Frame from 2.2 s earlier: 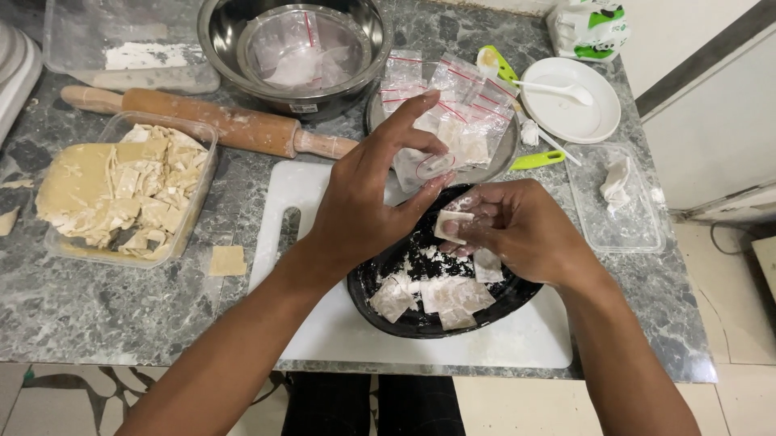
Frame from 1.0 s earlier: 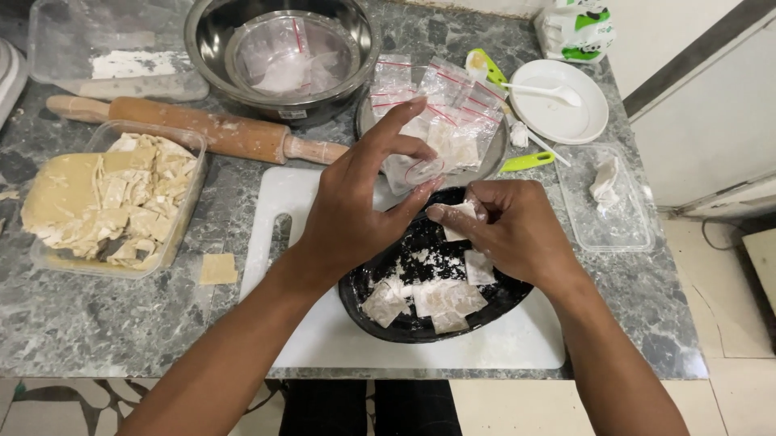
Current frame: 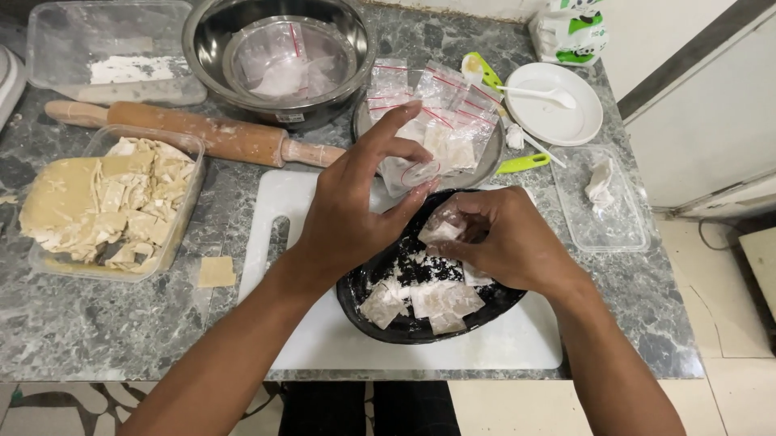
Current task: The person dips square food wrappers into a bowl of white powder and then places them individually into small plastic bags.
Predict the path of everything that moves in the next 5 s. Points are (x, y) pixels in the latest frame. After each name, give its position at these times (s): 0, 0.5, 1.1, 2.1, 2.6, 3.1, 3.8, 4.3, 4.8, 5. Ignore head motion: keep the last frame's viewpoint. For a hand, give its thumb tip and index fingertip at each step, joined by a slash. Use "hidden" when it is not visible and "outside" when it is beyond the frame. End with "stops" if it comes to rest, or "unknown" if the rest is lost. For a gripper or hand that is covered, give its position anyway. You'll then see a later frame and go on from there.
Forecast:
floured square wrapper: (441, 228) (439, 241) (444, 243) (480, 176) (457, 188) (442, 188) (433, 186) (426, 195) hidden hidden
small clear zip bag with red seal: (410, 174) (408, 176) (408, 176) (421, 174) (425, 179) (427, 185) (426, 186) (431, 193) (453, 191) (455, 196)
left hand: (434, 182)/(410, 114) (435, 182)/(411, 113) (436, 185)/(410, 112) (441, 199)/(427, 119) (441, 199)/(436, 120) (444, 205)/(443, 128) (448, 208)/(442, 131) (453, 218)/(446, 140) (440, 196)/(444, 142) (442, 200)/(445, 190)
right hand: (427, 247)/(465, 242) (431, 230)/(437, 234) (433, 242)/(439, 235) (488, 184)/(501, 180) (467, 185)/(477, 194) (454, 187)/(460, 183) (451, 189)/(460, 183) (451, 196)/(477, 164) (486, 189)/(506, 154) (475, 187)/(509, 151)

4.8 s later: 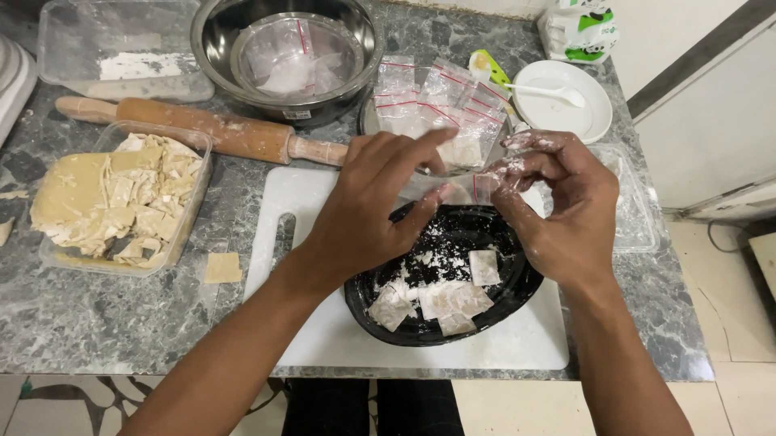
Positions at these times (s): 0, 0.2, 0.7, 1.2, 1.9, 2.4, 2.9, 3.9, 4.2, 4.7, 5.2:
floured square wrapper: hidden hidden hidden (451, 218) (519, 145) (444, 124) hidden hidden hidden hidden hidden
small clear zip bag with red seal: (461, 190) (463, 195) (462, 190) (459, 201) (530, 130) (444, 114) hidden hidden hidden hidden hidden
small clear zip bag with red seal: hidden hidden hidden hidden hidden hidden hidden (267, 41) (317, 12) (483, 79) (469, 129)
left hand: (448, 194)/(452, 140) (450, 199)/(453, 189) (442, 196)/(444, 187) (453, 202)/(449, 186) (389, 138)/(393, 112) (358, 141)/(374, 103) (431, 192)/(430, 182) (416, 179)/(398, 184) (397, 141)/(380, 103) (422, 169)/(402, 94) (428, 162)/(419, 117)
right hand: (494, 188)/(515, 153) (483, 186)/(518, 150) (467, 198)/(492, 150) (465, 198)/(485, 155) (566, 118)/(569, 120) (461, 103)/(463, 92) (372, 33)/(376, 30) (249, 5)/(253, 8) outside (522, 84)/(523, 84) (518, 123)/(519, 117)

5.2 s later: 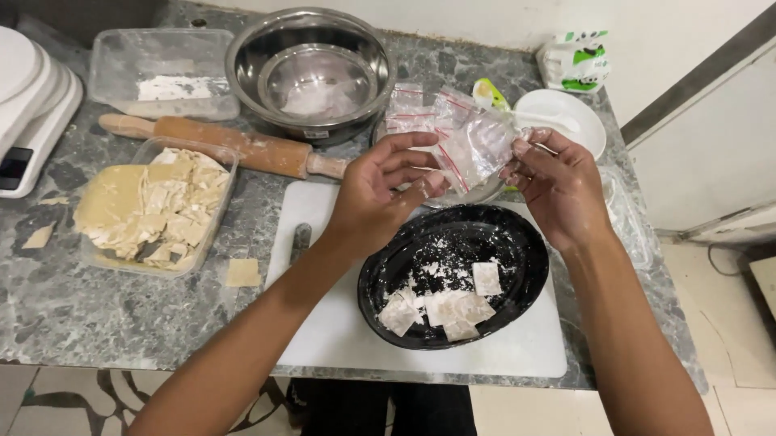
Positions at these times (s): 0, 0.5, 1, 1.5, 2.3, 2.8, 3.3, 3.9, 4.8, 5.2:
small clear zip bag with red seal: (475, 150) (471, 163) (454, 176) (452, 198) (468, 212) (473, 212) (472, 200) (452, 184) stops
floured square wrapper: (486, 279) (486, 279) (486, 279) (486, 279) (486, 279) (486, 279) (486, 279) (487, 278) (455, 262) (453, 259)
left hand: (438, 178)/(431, 138) (441, 186)/(430, 145) (435, 181)/(428, 158) (451, 196)/(457, 186) (445, 219)/(478, 178) (476, 244)/(487, 185) (473, 233)/(476, 179) (464, 212)/(449, 154) stops
right hand: (520, 146)/(521, 140) (514, 154)/(516, 149) (470, 188)/(472, 179) (456, 191)/(450, 187) (472, 204)/(482, 220) (484, 207)/(489, 222) (515, 181)/(501, 195) (490, 292)/(487, 268) (451, 255)/(470, 265) (446, 264)/(457, 260)

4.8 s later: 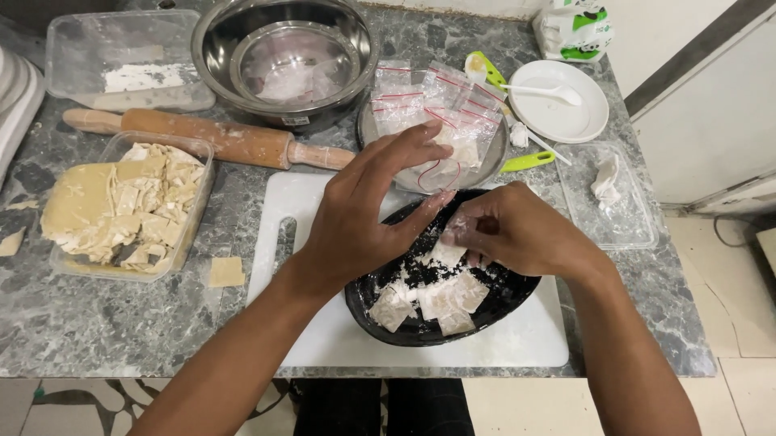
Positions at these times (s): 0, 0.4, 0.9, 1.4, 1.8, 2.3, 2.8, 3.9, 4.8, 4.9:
floured square wrapper: (447, 252) (445, 248) (453, 235) (451, 234) (448, 231) (449, 235) (446, 244) (441, 231) (435, 234) (436, 237)
right hand: (442, 244)/(463, 255) (437, 254)/(449, 249) (449, 241)/(426, 227) (440, 246)/(439, 242) (448, 246)/(428, 223) (439, 238)/(434, 240) (436, 231)/(420, 236) (443, 224)/(419, 225) (442, 233)/(433, 232) (439, 242)/(429, 232)

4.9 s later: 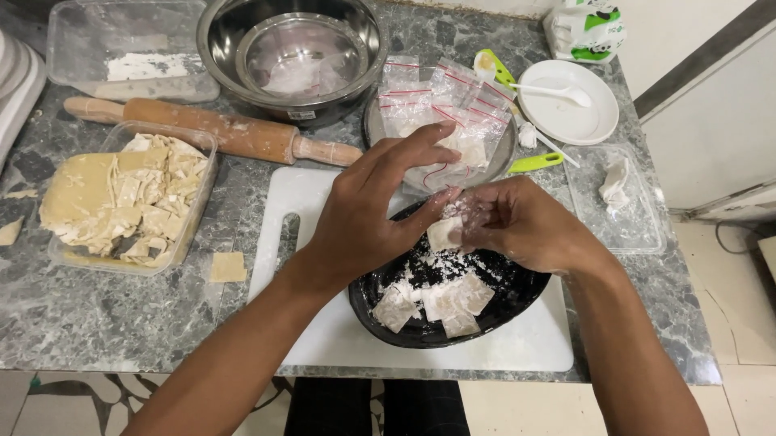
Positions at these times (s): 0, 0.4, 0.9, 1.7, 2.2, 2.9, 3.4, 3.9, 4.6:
floured square wrapper: (445, 234) (452, 231) (448, 221) (455, 227) (458, 222) (465, 211) (506, 169) (485, 175) (475, 170)
right hand: (447, 239)/(437, 229) (447, 223)/(438, 222) (457, 230)/(445, 228) (447, 241)/(472, 241) (451, 231)/(435, 216) (465, 228)/(458, 228) (502, 181)/(511, 173) (489, 180)/(502, 166) (479, 179)/(497, 164)

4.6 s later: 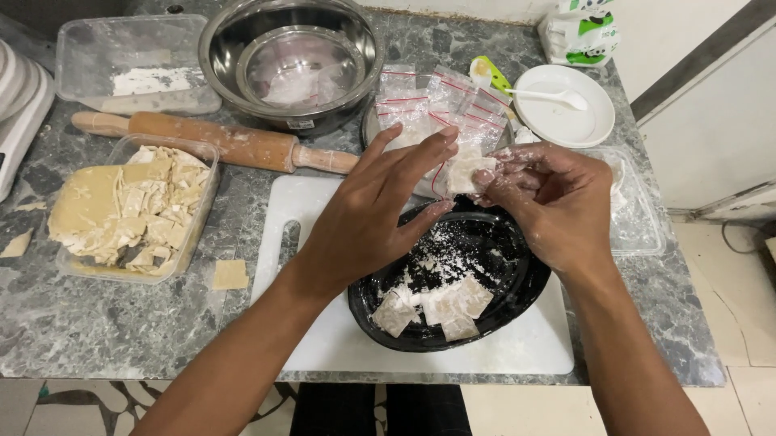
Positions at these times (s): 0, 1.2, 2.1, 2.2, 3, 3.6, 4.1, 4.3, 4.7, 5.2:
small clear zip bag with red seal: (436, 180) (443, 181) (441, 183) (440, 183) (541, 125) (452, 140) hidden hidden hidden hidden
floured square wrapper: (469, 176) (449, 181) (433, 184) (432, 185) (533, 147) (452, 157) hidden hidden hidden hidden
left hand: (452, 213)/(443, 145) (450, 211)/(453, 147) (451, 204)/(448, 133) (448, 207)/(443, 129) (418, 168)/(380, 88) (410, 157)/(381, 96) (426, 199)/(430, 170) (425, 197)/(427, 176) (425, 196)/(417, 183) (428, 198)/(422, 179)
right hand: (474, 184)/(491, 169) (458, 195)/(467, 164) (448, 194)/(468, 171) (442, 201)/(457, 184) (554, 119)/(564, 113) (513, 109)/(545, 57) (356, 59)/(342, 42) (343, 65)/(315, 57) (330, 67)/(327, 74) (312, 92)/(293, 87)

